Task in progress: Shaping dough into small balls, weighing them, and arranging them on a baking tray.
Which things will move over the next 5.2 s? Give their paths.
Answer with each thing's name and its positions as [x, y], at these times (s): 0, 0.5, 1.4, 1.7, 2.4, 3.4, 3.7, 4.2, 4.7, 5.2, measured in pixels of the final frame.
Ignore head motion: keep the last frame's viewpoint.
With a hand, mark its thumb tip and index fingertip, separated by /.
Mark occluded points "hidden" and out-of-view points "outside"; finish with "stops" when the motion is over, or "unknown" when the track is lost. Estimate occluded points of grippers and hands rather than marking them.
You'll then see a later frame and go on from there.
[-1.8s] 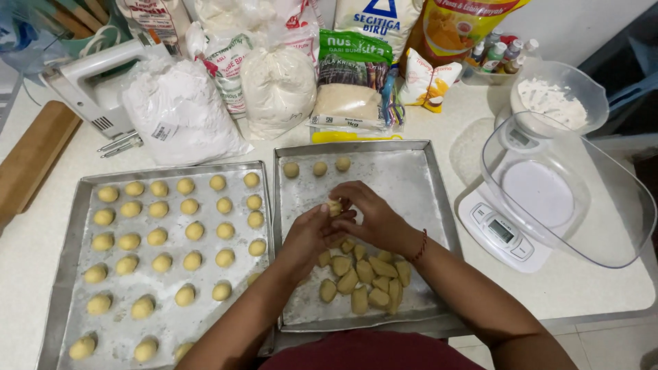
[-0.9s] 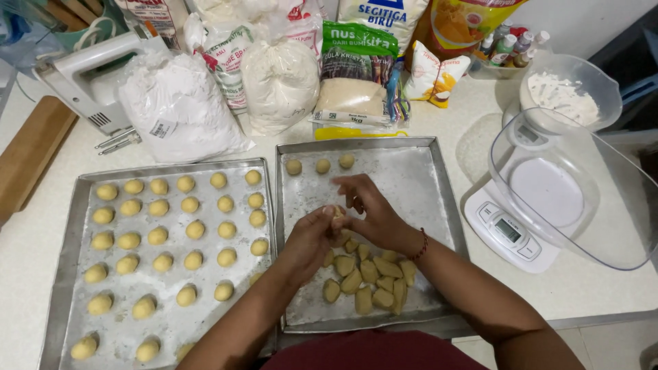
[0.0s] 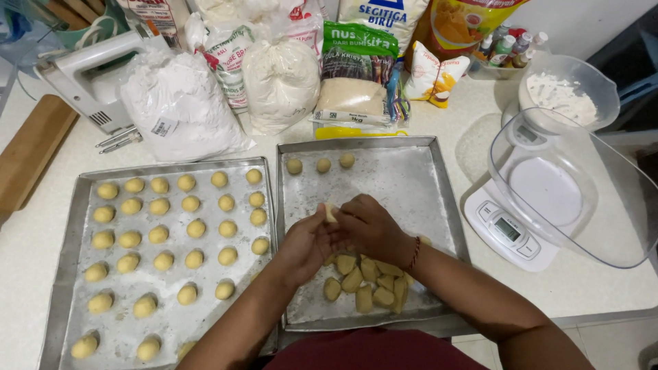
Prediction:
left hand: [323, 202]/[343, 213] [342, 219]/[349, 227] [324, 201]/[344, 212] [336, 211]/[344, 223] [329, 201]/[350, 212] [329, 204]/[344, 222] [330, 207]/[347, 213] [328, 206]/[343, 225] [332, 206]/[349, 207] [341, 218]/[345, 226]
right hand: [335, 232]/[335, 217] [335, 233]/[331, 215] [335, 218]/[332, 214] [327, 232]/[332, 217] [338, 216]/[338, 209] [341, 216]/[338, 201] [339, 214]/[338, 214] [338, 225]/[340, 221] [342, 212]/[341, 211] [336, 227]/[338, 221]

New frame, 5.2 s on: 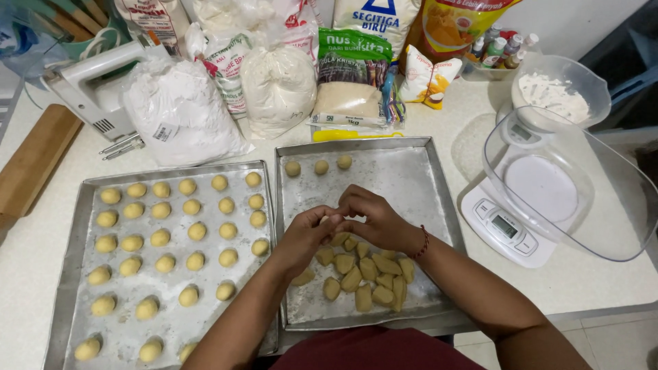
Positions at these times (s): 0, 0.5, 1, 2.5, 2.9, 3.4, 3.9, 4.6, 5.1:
left hand: [339, 216]/[343, 225] [329, 206]/[341, 203] [333, 210]/[343, 213] [318, 178]/[356, 173] [304, 163]/[363, 161] [289, 159]/[347, 156] [272, 166]/[329, 152] [281, 242]/[271, 172] [270, 147]/[326, 162]
right hand: [334, 225]/[337, 219] [341, 206]/[333, 200] [340, 209]/[348, 190] [317, 197]/[311, 150] [313, 230]/[311, 150] [293, 257]/[289, 184] [296, 232]/[284, 177] [295, 221]/[288, 161] [302, 227]/[292, 178]

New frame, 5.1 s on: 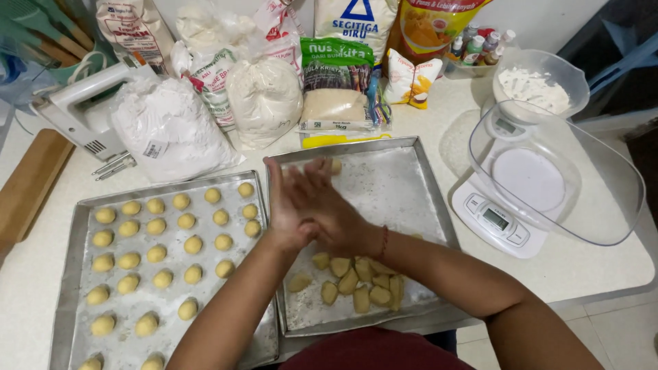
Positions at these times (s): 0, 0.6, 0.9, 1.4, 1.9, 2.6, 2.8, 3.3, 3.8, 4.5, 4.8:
small yellow dough ball: hidden hidden hidden [319, 211] [353, 173] [354, 164] stops
yellow dough lump: hidden hidden hidden hidden hidden [317, 233] [317, 231] [328, 227] [321, 232] [343, 233] [359, 250]
left hand: [256, 158]/[313, 169] [306, 217]/[284, 165] [290, 161]/[347, 160] [288, 168]/[347, 161] [297, 181]/[316, 176] [319, 240]/[322, 220] [319, 236]/[313, 207] [329, 227]/[321, 209] [325, 228]/[327, 226] [335, 232]/[330, 239] [351, 263]/[342, 269]
right hand: [295, 234]/[281, 187] [301, 227]/[289, 169] [292, 209]/[283, 165] [327, 211]/[309, 201] [350, 181]/[347, 160] [361, 169]/[356, 147] [362, 203]/[354, 183] [327, 234]/[322, 221] [320, 242]/[314, 222] [331, 236]/[325, 231] [355, 262]/[347, 258]

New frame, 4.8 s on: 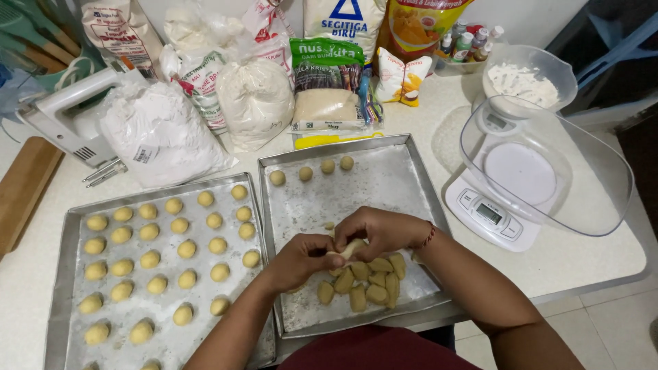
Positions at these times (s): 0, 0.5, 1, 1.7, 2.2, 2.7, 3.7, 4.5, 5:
yellow dough lump: [353, 248] [481, 150] [493, 160] [511, 175] stops
tiny dough scrap: [332, 255] [312, 222] [318, 224] [322, 235] hidden hidden [323, 234] [330, 224] [329, 222]
left hand: [345, 261]/[337, 267] [308, 220]/[314, 231] [318, 229]/[319, 231] [326, 233]/[326, 244] [328, 254]/[321, 261] [321, 231]/[320, 241] [324, 238]/[323, 229] [318, 230]/[319, 216] [324, 233]/[323, 221]
right hand: [350, 259]/[341, 256] [483, 160]/[476, 146] [453, 163]/[452, 143] [331, 237]/[328, 233] [336, 250]/[331, 258] [484, 162]/[494, 156] [330, 228]/[324, 221] [335, 223]/[330, 220] [382, 184]/[375, 172]

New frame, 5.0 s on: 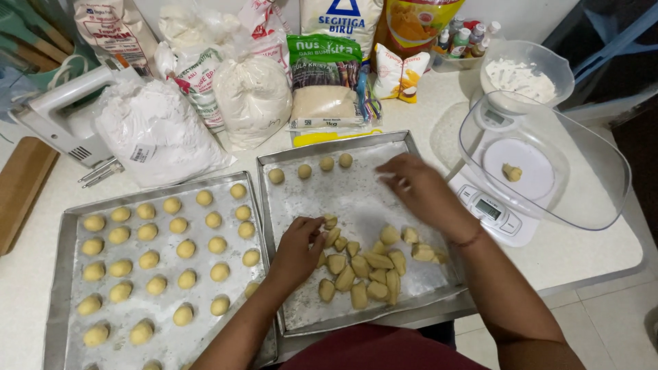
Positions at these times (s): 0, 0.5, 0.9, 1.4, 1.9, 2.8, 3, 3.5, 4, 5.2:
yellow dough lump: [511, 172] [456, 166] [411, 161] [320, 224] [327, 226] [323, 225] [327, 227] [324, 215] [327, 230] [326, 228]
left hand: [324, 232]/[323, 220] [325, 233]/[325, 220] [322, 223]/[326, 215] [311, 204]/[331, 224] [316, 208]/[334, 223] [314, 212]/[336, 216] [312, 213]/[332, 214] [318, 206]/[337, 214] [325, 219]/[337, 226] [326, 219]/[334, 216]
right hand: [383, 182]/[375, 170] [509, 175]/[503, 167] [414, 175]/[421, 141] [323, 231]/[313, 212] [318, 238]/[315, 209] [321, 238]/[323, 234] [322, 232]/[317, 215] [324, 231]/[329, 203] [321, 240]/[333, 218] [327, 233]/[334, 223]

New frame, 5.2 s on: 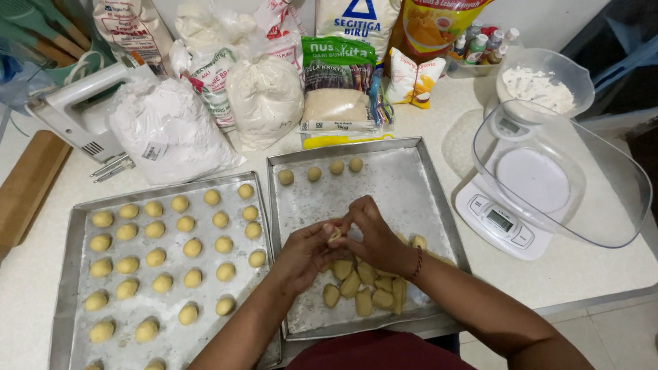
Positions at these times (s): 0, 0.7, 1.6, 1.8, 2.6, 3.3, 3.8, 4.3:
left hand: [333, 225]/[342, 222] [324, 217]/[341, 225] [335, 226]/[349, 231] [326, 220]/[342, 228] [335, 227]/[350, 241] [316, 214]/[341, 211] [326, 220]/[340, 210] [331, 220]/[345, 222]
right hand: [334, 239]/[342, 230] [339, 232]/[334, 210] [345, 223]/[340, 224] [340, 230]/[337, 210] [335, 236]/[344, 239] [341, 216]/[350, 232] [340, 230]/[348, 236] [339, 220]/[350, 232]

